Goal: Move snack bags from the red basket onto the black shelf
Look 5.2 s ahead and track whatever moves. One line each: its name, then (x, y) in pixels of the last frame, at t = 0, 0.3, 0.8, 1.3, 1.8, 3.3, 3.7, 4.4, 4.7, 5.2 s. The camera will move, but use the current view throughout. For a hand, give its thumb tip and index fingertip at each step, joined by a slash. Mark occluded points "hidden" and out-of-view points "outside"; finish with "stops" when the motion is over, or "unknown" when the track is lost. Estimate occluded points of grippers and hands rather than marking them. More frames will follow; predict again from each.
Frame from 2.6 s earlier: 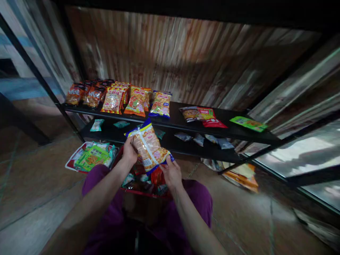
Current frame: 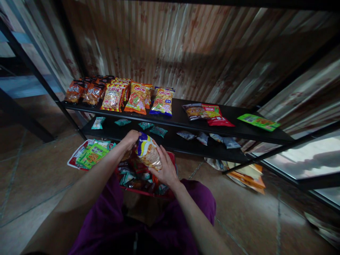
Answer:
yellow snack bag with blue edges: (149, 152) (155, 156) (158, 157) (157, 156) (152, 154) (153, 148) (153, 148) (151, 145) (149, 145) (148, 145)
right hand: (151, 168)/(157, 148) (154, 164)/(163, 147) (164, 159)/(161, 153) (166, 154)/(155, 154) (160, 168)/(159, 153) (153, 168)/(156, 163) (155, 168)/(159, 160) (156, 164)/(158, 158) (169, 157)/(163, 154) (165, 157)/(161, 155)

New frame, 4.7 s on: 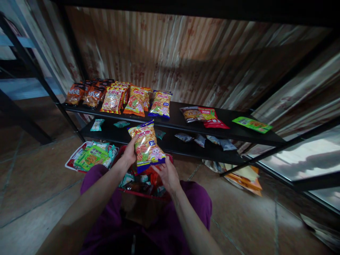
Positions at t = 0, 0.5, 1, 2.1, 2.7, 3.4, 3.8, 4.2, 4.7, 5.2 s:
yellow snack bag with blue edges: (147, 146) (146, 146) (147, 145) (152, 158) (157, 150) (159, 154) (160, 153) (161, 153) (161, 136) (166, 105)
left hand: (139, 135)/(146, 137) (139, 137)/(146, 139) (139, 137)/(146, 138) (148, 147)/(150, 145) (148, 162)/(149, 151) (149, 160)/(148, 157) (151, 163)/(149, 158) (153, 168)/(152, 163) (152, 148)/(151, 144) (154, 117)/(152, 113)
right hand: (166, 157)/(160, 155) (162, 157)/(159, 156) (162, 159)/(160, 158) (165, 139)/(166, 142) (171, 134)/(172, 137) (171, 138)/(174, 141) (171, 136)/(172, 139) (172, 135)/(173, 139) (169, 130)/(174, 123) (172, 98)/(181, 93)

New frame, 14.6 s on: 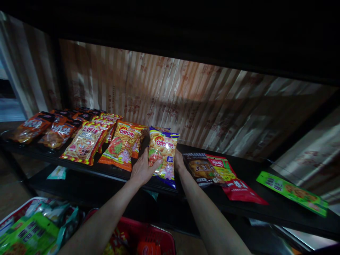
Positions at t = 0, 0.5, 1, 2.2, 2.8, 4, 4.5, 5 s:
left hand: (159, 160)/(148, 148) (158, 162)/(150, 148) (159, 162)/(151, 152) (158, 161)/(154, 153) (158, 160)/(151, 152) (153, 159)/(149, 150) (142, 180)/(141, 169) (141, 178)/(144, 168)

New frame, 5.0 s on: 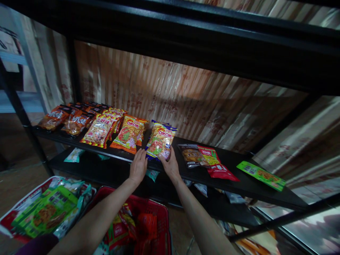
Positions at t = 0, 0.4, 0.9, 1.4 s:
left hand: (145, 158)/(147, 152) (145, 157)/(147, 150) (152, 157)/(148, 146) (146, 187)/(149, 175)
right hand: (160, 155)/(169, 145) (160, 155)/(168, 145) (163, 153)/(172, 146) (167, 167)/(173, 158)

